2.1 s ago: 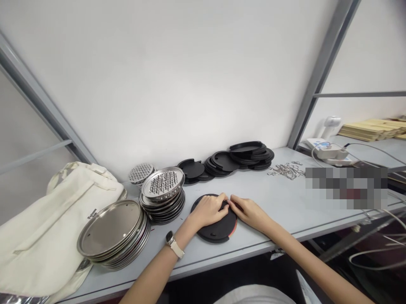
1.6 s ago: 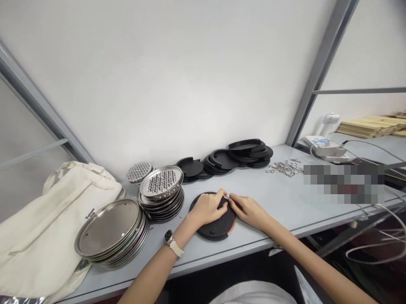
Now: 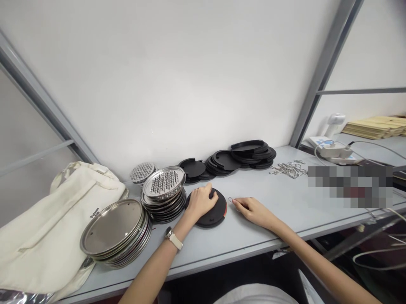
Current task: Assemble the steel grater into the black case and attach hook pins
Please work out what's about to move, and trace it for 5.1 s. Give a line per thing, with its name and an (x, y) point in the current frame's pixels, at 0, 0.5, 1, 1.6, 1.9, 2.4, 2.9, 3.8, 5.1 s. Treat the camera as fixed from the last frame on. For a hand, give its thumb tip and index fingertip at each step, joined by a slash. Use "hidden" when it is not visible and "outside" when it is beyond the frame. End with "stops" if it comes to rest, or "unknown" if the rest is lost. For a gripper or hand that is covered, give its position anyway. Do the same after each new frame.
round black case with red rim section: (207, 208) (214, 218) stops
left hand: (216, 194)/(212, 194) (226, 207)/(222, 205) (229, 208)/(224, 201) (230, 208)/(229, 200) (230, 208)/(230, 200) (230, 208)/(231, 200) stops
right hand: (233, 201)/(244, 213) (234, 200)/(239, 209) (233, 201)/(236, 212) (232, 201)/(233, 211) (232, 202)/(232, 210) (232, 202)/(234, 213) (232, 202)/(239, 215) (233, 203)/(233, 212) (234, 202)/(237, 211)

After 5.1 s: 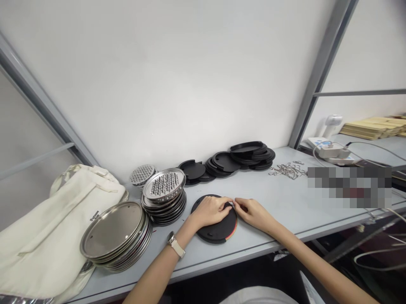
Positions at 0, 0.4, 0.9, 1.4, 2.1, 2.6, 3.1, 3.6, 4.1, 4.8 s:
left hand: (230, 209)/(233, 202) (231, 212)/(230, 200) (229, 208)/(231, 198) (230, 209)/(231, 199) (230, 209)/(233, 195) (229, 209)/(232, 190) (228, 209)/(232, 190) (228, 209)/(232, 191) (227, 207)/(232, 192) (227, 207)/(231, 196)
right hand: (234, 203)/(238, 212) (233, 203)/(234, 211) (232, 201)/(233, 210) (232, 203)/(232, 211) (233, 204)/(232, 212) (233, 203)/(232, 212) (233, 204)/(232, 212) (232, 203)/(230, 211) (234, 201)/(242, 213) (230, 200)/(230, 208)

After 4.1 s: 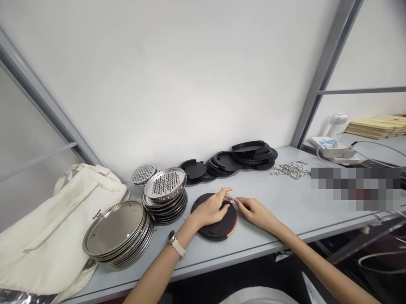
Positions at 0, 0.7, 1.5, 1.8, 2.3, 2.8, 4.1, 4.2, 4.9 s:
left hand: (228, 207)/(234, 192) (228, 206)/(232, 196) (229, 206)/(233, 201) (227, 205)/(233, 201) (225, 206)/(223, 203) (231, 209)/(229, 202) unknown
right hand: (235, 201)/(243, 212) (231, 200)/(231, 207) (233, 202)/(235, 213) (235, 200)/(240, 212) (235, 199)/(241, 210) (234, 201)/(236, 212) (234, 202)/(236, 212) (234, 202)/(237, 212) (235, 200)/(242, 212)

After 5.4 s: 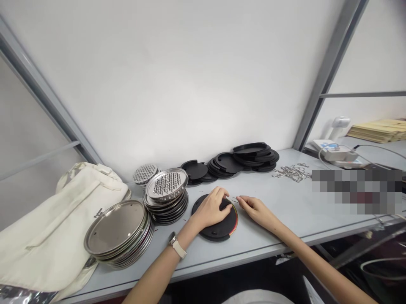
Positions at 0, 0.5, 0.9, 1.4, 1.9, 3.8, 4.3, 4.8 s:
left hand: (231, 206)/(230, 199) (231, 212)/(230, 208) (233, 212)/(233, 201) stops
right hand: (237, 198)/(246, 209) (235, 202)/(241, 213) (235, 205)/(240, 216) (234, 204)/(238, 216) (236, 203)/(244, 214) (235, 204)/(243, 215) stops

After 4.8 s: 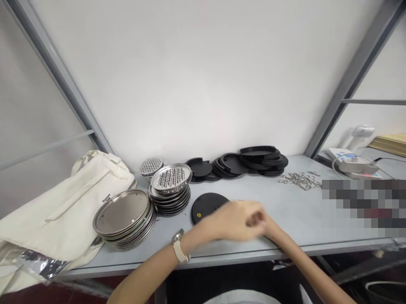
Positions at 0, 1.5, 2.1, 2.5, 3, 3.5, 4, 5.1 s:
round black case with red rim section: (211, 209) (216, 218) stops
left hand: (268, 233)/(271, 229) (229, 209)/(229, 204) (230, 210)/(228, 204) (230, 210)/(229, 204) (230, 211)/(231, 204) (229, 212)/(230, 203) (229, 210)/(231, 201) (229, 211)/(232, 196)

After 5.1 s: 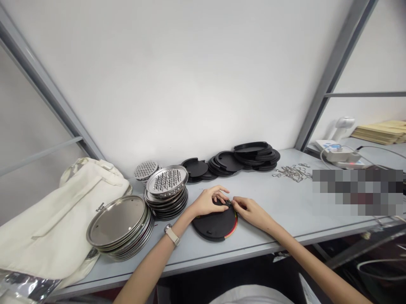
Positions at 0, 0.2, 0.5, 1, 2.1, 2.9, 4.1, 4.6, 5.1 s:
left hand: (227, 209)/(229, 193) (227, 209)/(229, 193) (227, 209)/(229, 193) (227, 209)/(230, 193) (226, 209)/(229, 194) (226, 208)/(232, 193) (266, 267)/(287, 276) unknown

